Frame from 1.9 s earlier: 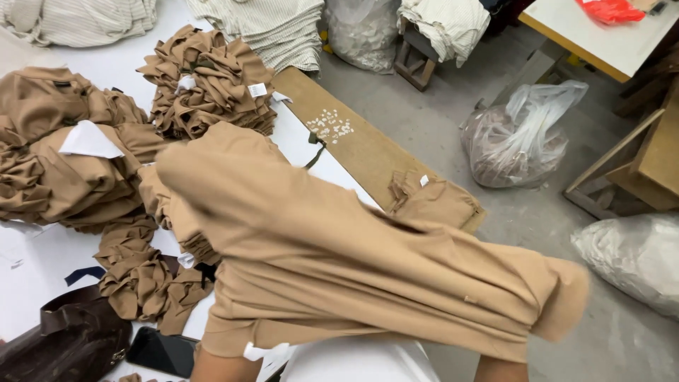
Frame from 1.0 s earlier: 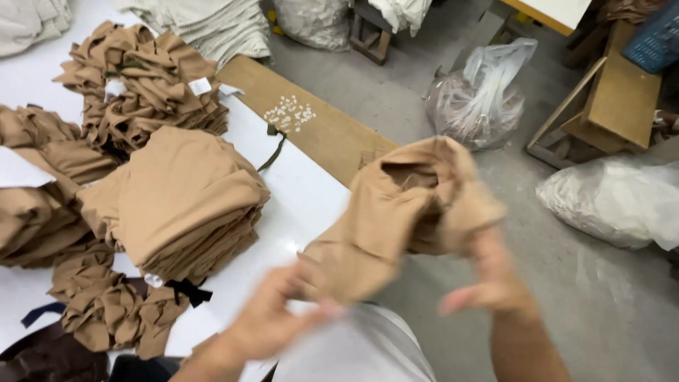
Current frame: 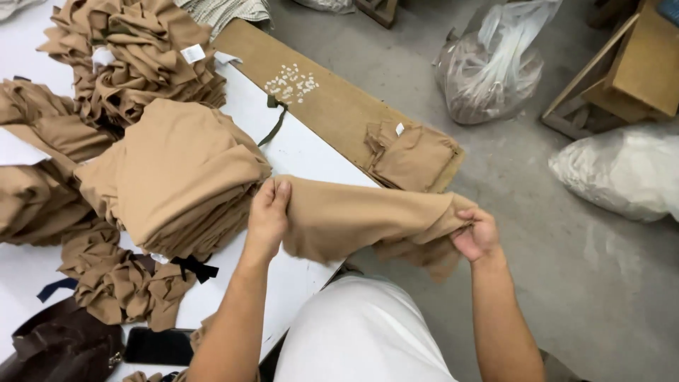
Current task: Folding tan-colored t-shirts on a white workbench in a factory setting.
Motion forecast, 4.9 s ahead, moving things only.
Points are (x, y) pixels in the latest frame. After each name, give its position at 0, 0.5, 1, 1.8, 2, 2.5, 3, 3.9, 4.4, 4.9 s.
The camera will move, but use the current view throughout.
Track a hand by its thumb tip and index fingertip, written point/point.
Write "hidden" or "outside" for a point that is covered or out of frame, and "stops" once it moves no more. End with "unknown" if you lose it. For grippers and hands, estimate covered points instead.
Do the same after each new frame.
tan t-shirt: (371, 221) (319, 211) (319, 226) (327, 242) (340, 257) (342, 213) (310, 235) (305, 233) (308, 230) (312, 230)
tan fabric strip: (202, 335) (202, 335) (202, 335) (202, 335) (202, 335) (202, 335) (202, 335) (202, 335) (202, 335) (177, 355)
left hand: (284, 181)/(287, 193) (208, 230)/(214, 236) (264, 250)/(261, 251) (206, 239)/(201, 235) (209, 251)/(196, 250) (175, 282)/(167, 275) (143, 299)/(121, 299) (247, 270)/(230, 263) (239, 277)/(218, 277) (219, 371)/(188, 377)
right hand: (461, 214)/(449, 193) (402, 221)/(396, 222) (372, 225)/(373, 228) (429, 220)/(440, 210) (455, 204)/(457, 203) (503, 151)/(494, 148) (435, 116)/(433, 113) (344, 212)/(346, 187) (347, 216)/(346, 190) (353, 212)/(353, 185)

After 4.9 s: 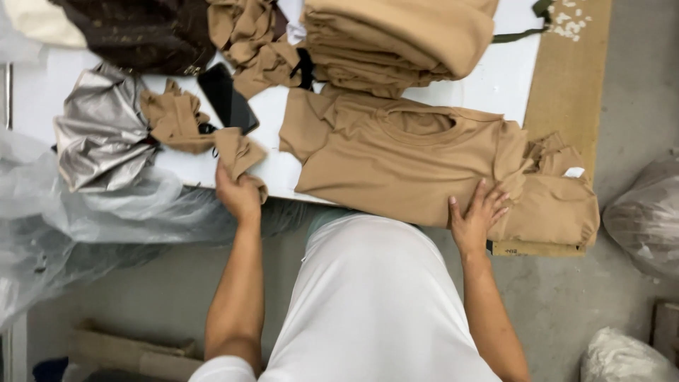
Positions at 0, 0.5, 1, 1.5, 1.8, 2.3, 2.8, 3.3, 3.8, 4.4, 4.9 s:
tan t-shirt: (403, 161) (415, 165) (431, 173) (381, 147) (369, 151) (436, 207) (618, 211) (557, 210) stops
tan t-shirt: (401, 21) (401, 21) (401, 21) (401, 21) (401, 21) (401, 21) (401, 21) (401, 21) (401, 21) outside (421, 202)
tan fabric strip: (241, 155) (421, 138) (438, 148) hidden hidden hidden hidden hidden hidden hidden hidden
left hand: (244, 177)/(223, 156) (386, 182)/(377, 143) (411, 169)/(404, 137) (295, 132)/(299, 140) (347, 157)/(317, 137) (455, 201)/(451, 179) (646, 198)/(655, 157) (524, 181)/(533, 174) (396, 167)/(403, 162) (309, 159)/(324, 150) (413, 200)/(426, 166)
right hand: (456, 197)/(487, 179) (498, 215)/(497, 219) (529, 228)/(534, 205) (332, 192)/(339, 160) (407, 165)/(441, 165) (478, 246)/(477, 231) (662, 263)/(657, 262) (497, 293)/(492, 296) (497, 154)/(514, 138) (437, 101)/(430, 80) (447, 262)/(429, 251)

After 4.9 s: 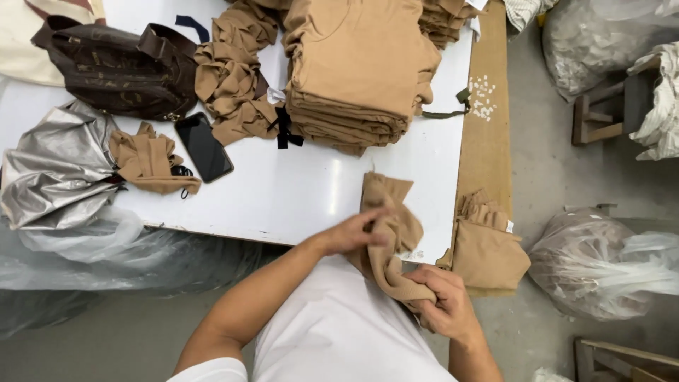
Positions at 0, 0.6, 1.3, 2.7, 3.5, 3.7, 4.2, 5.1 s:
tan t-shirt: (390, 242) (397, 254) (338, 197) (361, 198) (369, 194) (369, 187) (378, 193) (384, 205)
long tan fabric strip: hidden hidden hidden hidden hidden hidden (315, 205) (237, 173)
left hand: (390, 237)/(395, 211) (313, 210)/(320, 190) (311, 222)/(302, 198) (297, 202)/(282, 188) (340, 206)/(340, 202) (384, 247)/(394, 215) (306, 216)/(306, 210) (228, 167)/(221, 171)
right hand: (420, 289)/(405, 280) (505, 300)/(503, 280) (379, 247)/(389, 220) (401, 230)/(422, 226) (396, 245)/(405, 223) (405, 238)/(404, 236) (411, 228)/(419, 220) (456, 244)/(456, 248)

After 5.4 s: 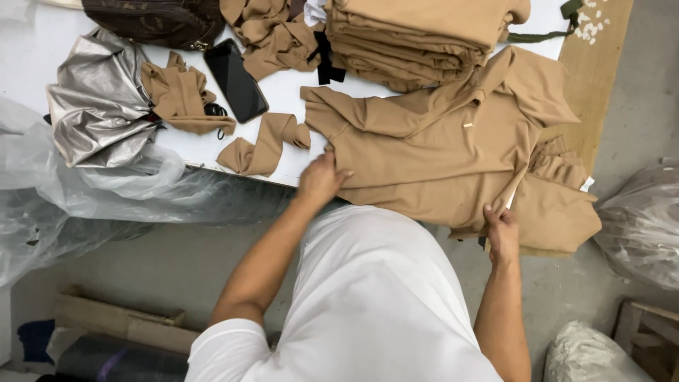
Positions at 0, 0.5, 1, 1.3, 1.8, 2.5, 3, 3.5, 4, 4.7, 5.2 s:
tan t-shirt: (435, 149) (449, 156) (425, 147) (418, 146) (412, 146) (404, 137) (408, 143) (448, 85) (408, 147) (408, 151) (412, 153)
left hand: (342, 163)/(331, 159) (298, 82)/(301, 89) (393, 118)/(368, 109) (363, 116)/(360, 120) (342, 123)/(337, 104) (354, 138)/(351, 114) (352, 141)/(352, 122) (279, 93)/(266, 76) (299, 170)/(295, 158) (286, 142)/(281, 132) (269, 148)/(243, 131)
right hand: (489, 202)/(489, 203) (585, 198)/(569, 176) (499, 178)/(491, 197) (482, 179)/(473, 182) (473, 157)/(466, 169) (477, 142)/(470, 153) (478, 114)/(479, 117) (657, 130)/(630, 92) (504, 214)/(505, 216) (514, 175)/(529, 177) (428, 181)/(446, 165)

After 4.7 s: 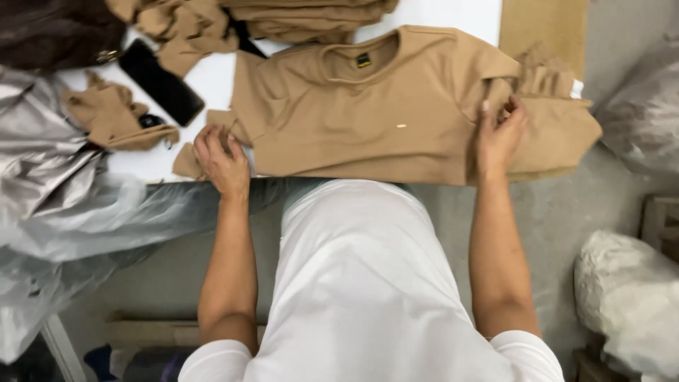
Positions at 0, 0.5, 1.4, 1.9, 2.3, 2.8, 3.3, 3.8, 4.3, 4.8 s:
tan t-shirt: (366, 111) (370, 112) (376, 106) (376, 105) (376, 105) (376, 105) (376, 105) (380, 112) (362, 107) (359, 112)
long tan fabric strip: (202, 146) (204, 141) (320, 155) (350, 128) (381, 125) (334, 135) (362, 124) (404, 132) (389, 130) (384, 133)
left hand: (233, 136)/(223, 127) (222, 147)/(189, 135) (314, 132)/(307, 117) (346, 137)/(340, 127) (362, 104)/(362, 94) (211, 77)/(197, 65) (246, 113)/(221, 109) (353, 126)/(346, 107) (337, 130)/(317, 91) (342, 137)/(325, 92)
right hand: (487, 107)/(503, 105) (395, 138)/(409, 116) (414, 145)/(426, 127) (485, 122)/(502, 114) (382, 182)/(386, 175) (439, 197)/(437, 183) (473, 121)/(474, 105) (501, 109)/(506, 113) (459, 127)/(478, 112) (466, 138)/(467, 127)

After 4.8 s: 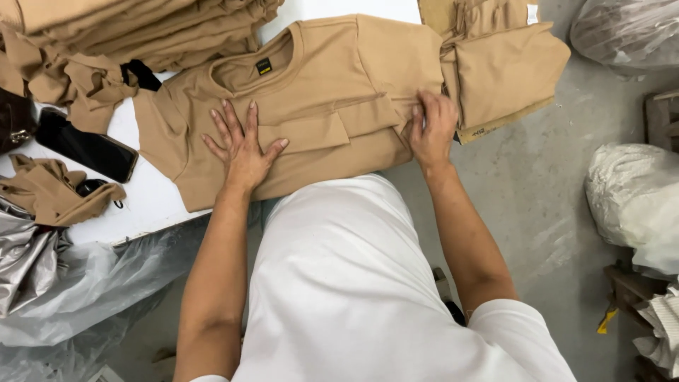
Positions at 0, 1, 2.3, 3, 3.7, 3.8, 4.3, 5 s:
long tan fabric strip: (324, 129) (324, 128) (315, 122) (327, 111) stops
short tan fabric band: hidden hidden hidden hidden outside (132, 124) (222, 182) (280, 175)
left hand: (287, 143)/(253, 102) (287, 143)/(247, 101) (268, 131)/(250, 121) (78, 110)/(72, 110) (37, 115)/(44, 106) (153, 150)/(154, 137) (186, 192)/(191, 173) (247, 179)/(257, 143)
right hand: (414, 108)/(412, 94) (373, 127)/(396, 88) (353, 142)/(355, 109) (339, 152)/(344, 117) (307, 172)/(306, 151) (275, 176)/(270, 145) (254, 147)/(249, 159) (318, 166)/(312, 172)

